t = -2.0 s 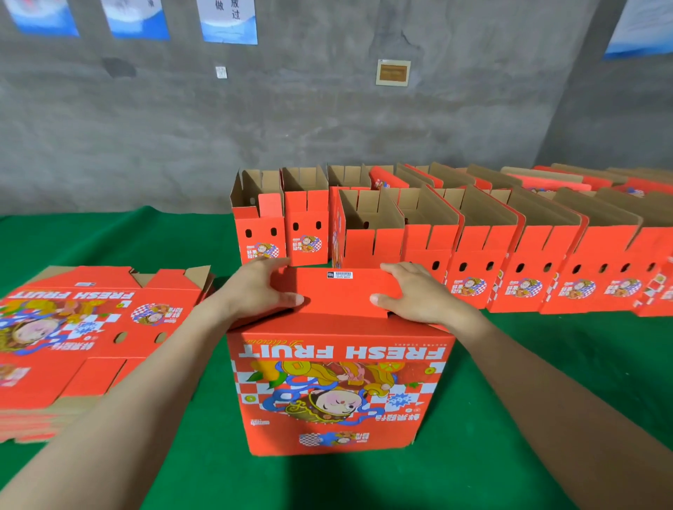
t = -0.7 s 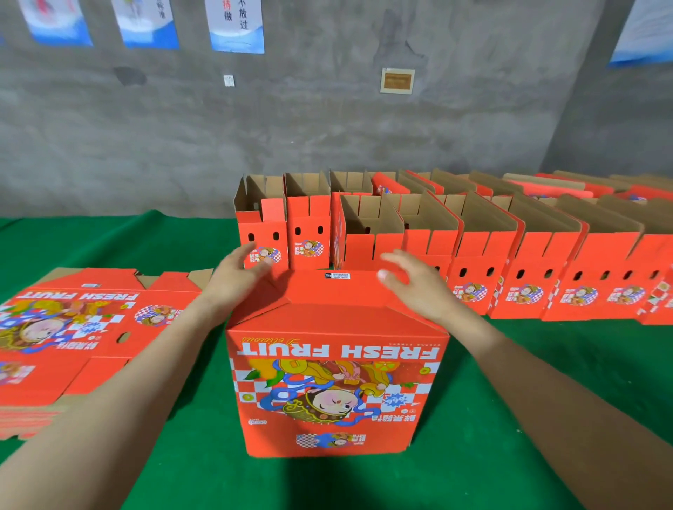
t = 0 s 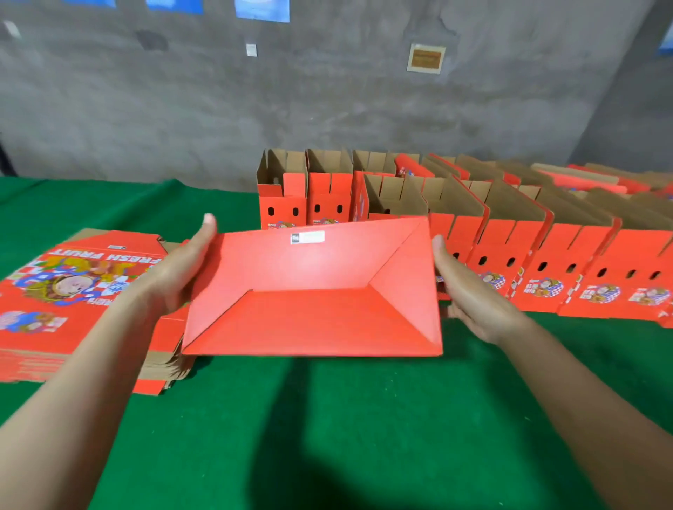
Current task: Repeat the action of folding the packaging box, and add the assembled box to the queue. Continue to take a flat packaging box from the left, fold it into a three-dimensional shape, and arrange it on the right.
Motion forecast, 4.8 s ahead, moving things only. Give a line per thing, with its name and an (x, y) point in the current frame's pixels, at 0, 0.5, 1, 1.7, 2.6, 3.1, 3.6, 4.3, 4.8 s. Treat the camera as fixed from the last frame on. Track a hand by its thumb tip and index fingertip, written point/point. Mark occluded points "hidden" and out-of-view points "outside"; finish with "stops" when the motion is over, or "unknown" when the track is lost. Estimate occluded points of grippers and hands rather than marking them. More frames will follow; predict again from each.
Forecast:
red Fresh Fruit cardboard box: (316, 289) (289, 286) (315, 282) (287, 285) (322, 213) (322, 205) (312, 206) (337, 165) (337, 165)
red Fresh Fruit cardboard box: (82, 289) (82, 289) (82, 289) (82, 289) (82, 289) (82, 289) (92, 294) (119, 312) (179, 257)
left hand: (216, 221)/(239, 251) (190, 267)/(205, 262) (240, 278)/(228, 258) (277, 266)/(273, 253) (293, 209)/(303, 212) (205, 294)/(202, 278) (202, 296)/(194, 294) (170, 306)/(154, 294) (232, 229)/(202, 199)
right hand: (433, 233)/(411, 239) (391, 273)/(380, 247) (316, 342)/(347, 296) (304, 381)/(293, 337) (306, 284)/(302, 268) (303, 253)/(303, 249) (293, 253)/(294, 251) (217, 278)/(217, 287) (269, 231)/(266, 218)

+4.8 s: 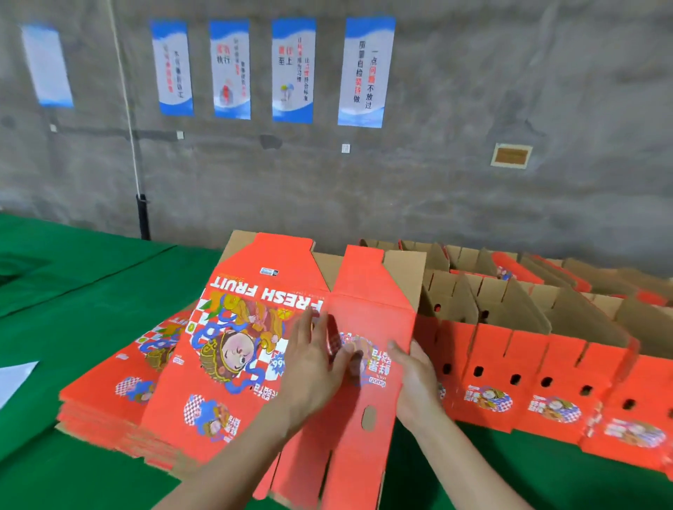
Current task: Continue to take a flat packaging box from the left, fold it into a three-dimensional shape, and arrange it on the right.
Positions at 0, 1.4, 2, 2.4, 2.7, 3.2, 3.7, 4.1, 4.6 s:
red Fresh Fruit cardboard box: (294, 363) (416, 419) (538, 500) outside outside outside outside outside outside
left hand: (349, 342)/(323, 305) (359, 293)/(371, 240) (391, 326)/(401, 339) (375, 377)/(393, 395) (361, 404)/(377, 382) (402, 416)/(360, 363) (423, 435)/(387, 356) (417, 431)/(383, 352) (446, 413)/(441, 366)
right hand: (383, 346)/(380, 330) (513, 330)/(517, 330) outside/(661, 390) outside (660, 481)/outside (640, 475)/outside (634, 485)/(624, 422) (523, 414)/(520, 389) (514, 455)/(519, 388)

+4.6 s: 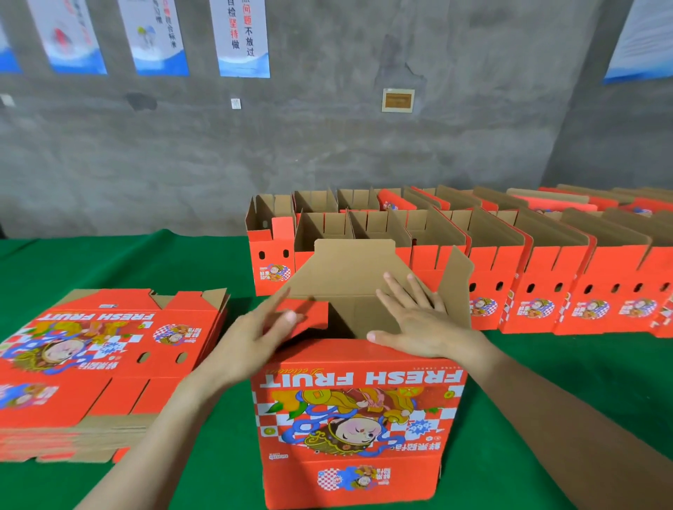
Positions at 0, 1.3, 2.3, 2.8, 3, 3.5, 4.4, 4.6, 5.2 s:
red Fresh Fruit cardboard box: (355, 391) (360, 393) (360, 401) (359, 400) (359, 400) (361, 389) (357, 317) (368, 289) (449, 177)
left hand: (300, 316)/(299, 281) (299, 320)/(305, 275) (325, 328)/(307, 291) (324, 332)/(304, 293) (322, 316)/(301, 286) (285, 318)/(289, 335) (250, 350)/(255, 338) (256, 350)/(267, 332) (399, 242)/(418, 251)
right hand: (367, 336)/(375, 288) (430, 326)/(421, 337) (396, 328)/(405, 290) (393, 330)/(404, 290) (395, 310)/(405, 287) (442, 329)/(431, 355) (426, 355)/(427, 299) (441, 314)/(462, 272) (464, 271)/(501, 208)

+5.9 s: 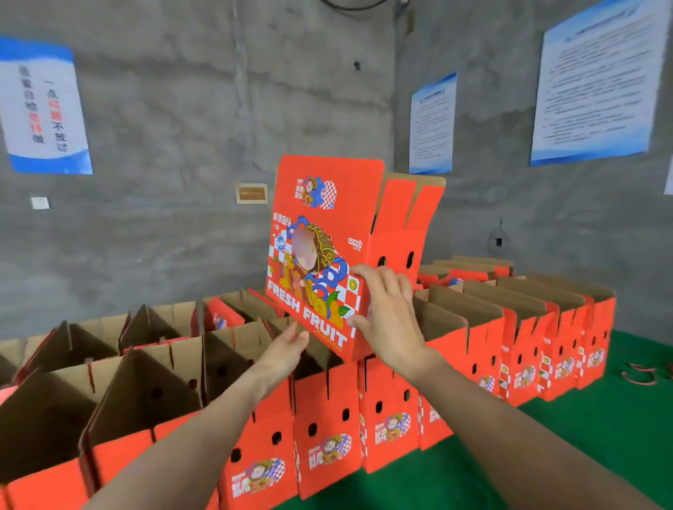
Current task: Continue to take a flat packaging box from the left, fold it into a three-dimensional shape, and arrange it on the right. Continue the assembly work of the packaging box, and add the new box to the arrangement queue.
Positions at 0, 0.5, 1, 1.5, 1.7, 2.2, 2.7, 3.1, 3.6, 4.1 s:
red Fresh Fruit cardboard box: (347, 252) (394, 260) (401, 261) (336, 305) stops
left hand: (309, 330)/(306, 315) (308, 365)/(327, 339) (300, 365)/(308, 336) (227, 389)/(239, 386) outside unknown
right hand: (350, 318)/(353, 266) (388, 300)/(379, 266) (372, 314)/(371, 286) (234, 340)/(230, 345) outside/(37, 502) outside outside outside unknown

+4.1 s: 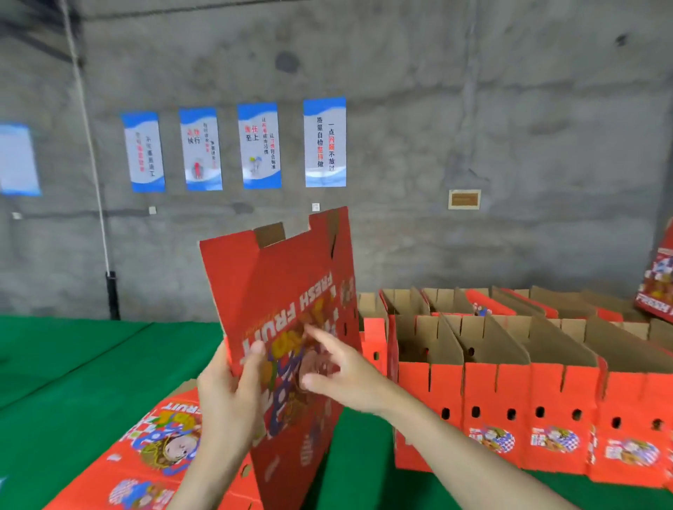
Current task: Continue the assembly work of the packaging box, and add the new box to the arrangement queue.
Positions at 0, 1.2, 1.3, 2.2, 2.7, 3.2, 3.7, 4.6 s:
red Fresh Fruit cardboard box: (289, 352) outside outside outside outside outside outside outside
left hand: (257, 341)/(264, 330) (362, 387)/(376, 361) (341, 377)/(386, 376) (380, 422)/(384, 427) (387, 436)/(390, 410) (391, 434)/(375, 406) (410, 472)/(378, 400) (418, 440)/(436, 400)
right hand: (311, 355)/(315, 303) (564, 390)/(559, 399) (575, 400)/(572, 409) outside/(645, 459) (626, 453)/(614, 467) (593, 453)/(592, 465) (586, 466)/(592, 409) (592, 474)/(519, 404)

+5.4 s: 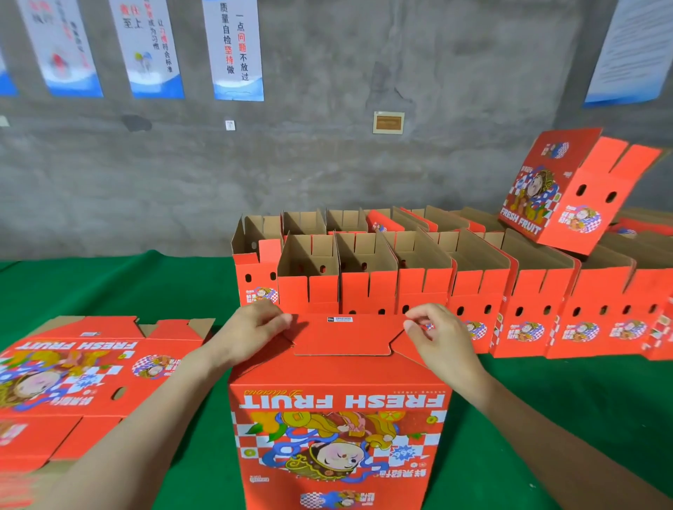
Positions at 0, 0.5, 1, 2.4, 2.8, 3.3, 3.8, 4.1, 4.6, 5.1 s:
red Fresh Fruit cardboard box: (339, 415) (340, 416) (342, 420) (345, 287) (427, 207) (511, 169) (535, 192) (539, 194) (530, 187) (530, 187)
left hand: (288, 319)/(287, 331) (312, 352)/(298, 304) (263, 296)/(267, 290) (251, 306)/(252, 263) (368, 293)/(360, 282) (436, 233)/(434, 229) (445, 258)/(452, 251) (444, 258)/(450, 254) (392, 249)/(393, 243) (62, 419)/(36, 419)
right hand: (407, 321)/(403, 315) (378, 342)/(377, 305) (390, 314)/(387, 303) (398, 376)/(405, 331) (425, 300)/(446, 262) (483, 209)/(508, 189) (517, 219)/(538, 194) (486, 236)/(487, 228) (426, 220)/(422, 226) (238, 343)/(227, 325)

